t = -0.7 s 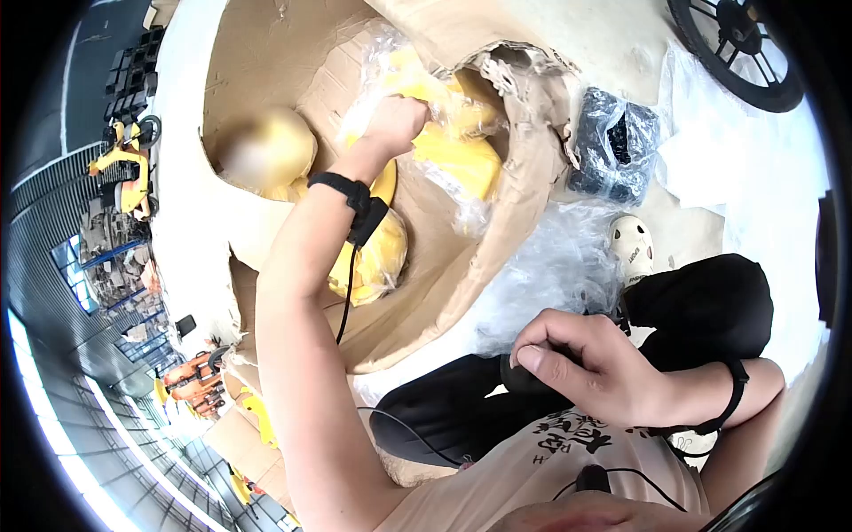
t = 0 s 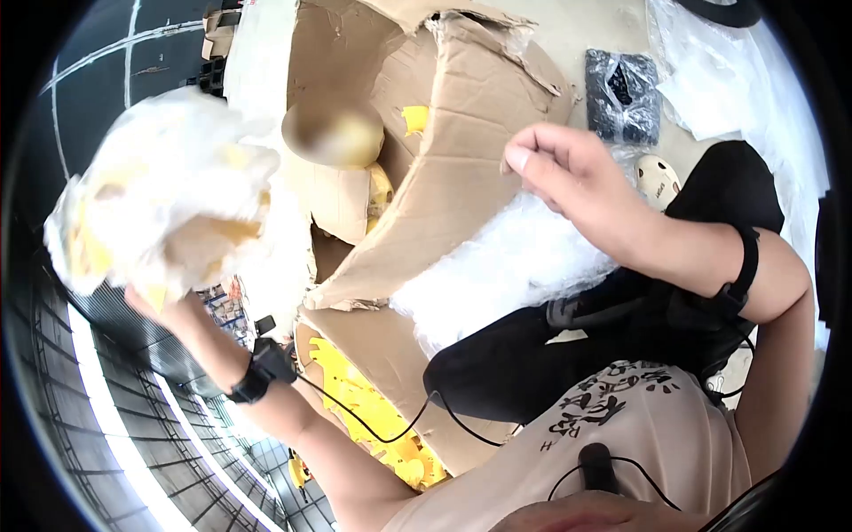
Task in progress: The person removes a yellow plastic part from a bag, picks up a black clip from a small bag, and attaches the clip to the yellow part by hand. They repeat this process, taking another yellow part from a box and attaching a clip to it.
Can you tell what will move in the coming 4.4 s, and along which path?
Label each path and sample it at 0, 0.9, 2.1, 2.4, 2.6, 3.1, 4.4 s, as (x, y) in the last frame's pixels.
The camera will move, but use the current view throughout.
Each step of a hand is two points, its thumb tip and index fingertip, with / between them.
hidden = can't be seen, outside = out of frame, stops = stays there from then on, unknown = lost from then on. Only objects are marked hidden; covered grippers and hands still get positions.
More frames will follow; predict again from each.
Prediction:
rounded yellow plastic cover: (140, 206) (524, 229) (538, 249) (517, 273) (510, 268) (522, 280) (518, 309)
clear plastic bag: (140, 199) (510, 248) (518, 259) (444, 297) (446, 295) (426, 325) (442, 295)
yellow part in crinkled plastic wrap: (206, 186) (582, 244) (592, 227) stops
left hand: (157, 239)/(150, 234) (527, 263)/(524, 252) (514, 224)/(509, 228) (293, 342)/(299, 317) (331, 333)/(324, 322) (253, 421)/(257, 396) (422, 318)/(411, 310)
right hand: (517, 158)/(513, 173) (591, 110)/(567, 137) (613, 138)/(599, 181) (578, 163)/(582, 206) (554, 178)/(573, 213) (545, 187)/(541, 206) (538, 202)/(531, 219)

